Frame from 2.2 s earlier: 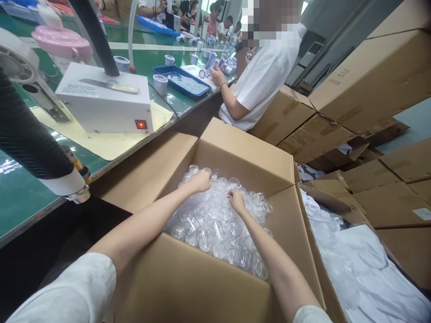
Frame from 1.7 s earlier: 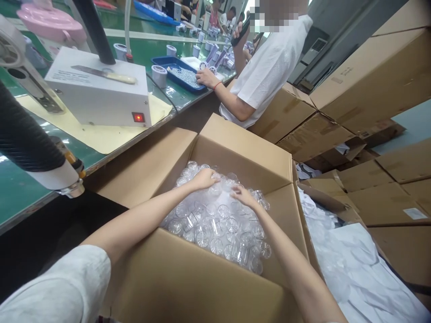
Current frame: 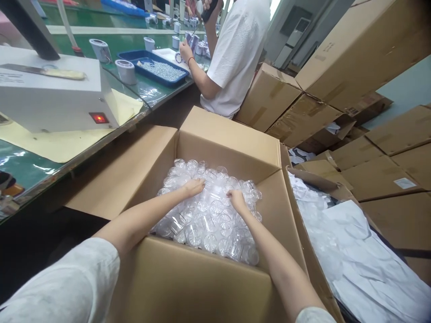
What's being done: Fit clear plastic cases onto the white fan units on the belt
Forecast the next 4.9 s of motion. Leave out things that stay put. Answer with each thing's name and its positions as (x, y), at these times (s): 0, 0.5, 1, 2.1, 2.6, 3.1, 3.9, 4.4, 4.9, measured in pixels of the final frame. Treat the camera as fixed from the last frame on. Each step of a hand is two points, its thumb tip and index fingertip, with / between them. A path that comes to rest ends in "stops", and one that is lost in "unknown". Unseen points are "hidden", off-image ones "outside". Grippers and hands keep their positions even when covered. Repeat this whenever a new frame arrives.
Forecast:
bunch of thin clear plastic bags: (214, 191) (218, 190) (221, 187) (203, 181) (211, 195) (215, 193) (203, 178) (213, 200) (217, 195)
right hand: (223, 193)/(224, 192) (235, 183)/(237, 184) (253, 176)/(253, 177) (217, 178)/(218, 176) (231, 184)/(233, 184) (240, 179)/(240, 182) (236, 194)/(238, 191) (235, 204)/(235, 198) (237, 199)/(239, 198)

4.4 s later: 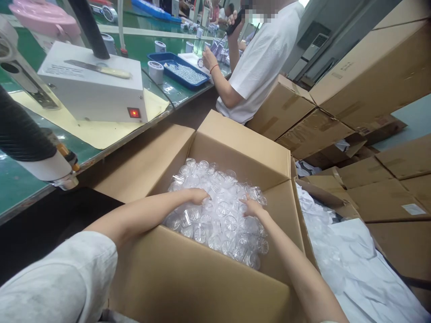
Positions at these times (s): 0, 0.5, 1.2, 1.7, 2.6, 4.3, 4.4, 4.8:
bunch of thin clear plastic bags: (221, 201) (224, 197) (233, 188) (207, 179) (219, 184) (217, 184) (218, 181) (211, 181)
left hand: (212, 196)/(212, 192) (212, 199)/(211, 195) (226, 198)/(228, 181) (212, 169)/(209, 167) (212, 168)/(210, 167) (218, 172)/(217, 173) (219, 173)/(220, 170) (212, 171)/(216, 169)
right hand: (240, 208)/(241, 202) (243, 204)/(245, 203) (240, 184)/(242, 188) (207, 212)/(208, 195) (242, 182)/(240, 184) (240, 180)/(238, 183) (241, 179)/(239, 182) (219, 189)/(218, 191)

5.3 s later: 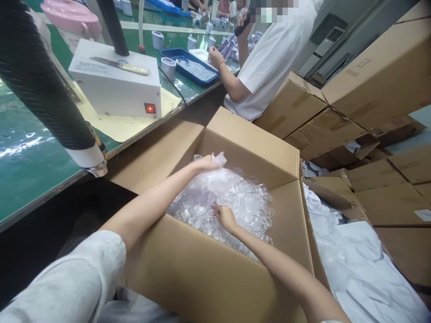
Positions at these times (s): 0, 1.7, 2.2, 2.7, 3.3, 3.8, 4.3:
bunch of thin clear plastic bags: (210, 180) (230, 188) (218, 185) (215, 183) (216, 176) (221, 179) (224, 184)
left hand: (224, 163)/(222, 162) (232, 189)/(226, 189) (230, 170)/(228, 169) (226, 171)/(225, 172) (227, 169)/(227, 174) unknown
right hand: (211, 210)/(212, 206) (232, 189)/(233, 190) (231, 216)/(233, 215) (236, 207)/(239, 210) (234, 205)/(233, 209) (251, 189)/(253, 193) (236, 176)/(237, 181)

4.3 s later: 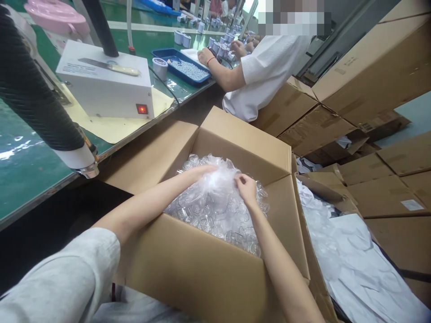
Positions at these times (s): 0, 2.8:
bunch of thin clear plastic bags: (219, 182) (130, 278)
right hand: (230, 174)/(231, 179) (194, 199)/(197, 201)

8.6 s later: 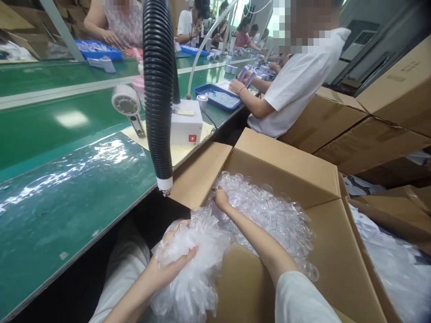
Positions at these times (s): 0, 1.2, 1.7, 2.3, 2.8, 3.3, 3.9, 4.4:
bunch of thin clear plastic bags: (192, 265) hidden hidden (242, 233) (251, 251) (248, 254) (245, 224) (239, 216)
right hand: (209, 192)/(211, 189) (216, 177)/(218, 175) (229, 177)/(229, 178) (229, 179)/(231, 175) (236, 184)/(238, 183) (232, 179)/(234, 178) (253, 177)/(253, 178) (246, 178)/(249, 178)

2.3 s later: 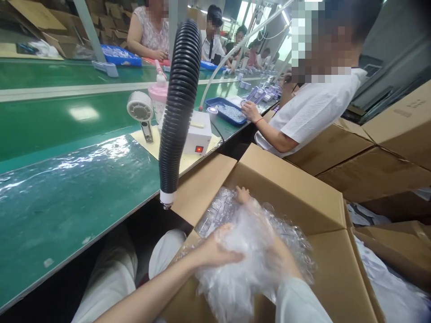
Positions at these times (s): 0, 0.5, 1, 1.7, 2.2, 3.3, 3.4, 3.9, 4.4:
bunch of thin clear plastic bags: (241, 258) (250, 281) (247, 284) (244, 246) (238, 236) (246, 224) (246, 223) (244, 223) (267, 224)
left hand: (244, 258)/(241, 247) (249, 296)/(246, 291) (247, 290)/(245, 283) (258, 229)/(255, 227) (247, 224)/(243, 218) unknown
right hand: (231, 193)/(233, 189) (237, 199)/(239, 199) (234, 193)/(236, 193) (256, 194)/(256, 195) (248, 194)/(251, 194) (274, 202)/(274, 203) (275, 199)/(274, 200) (266, 204)/(267, 203) (297, 218)/(298, 216)

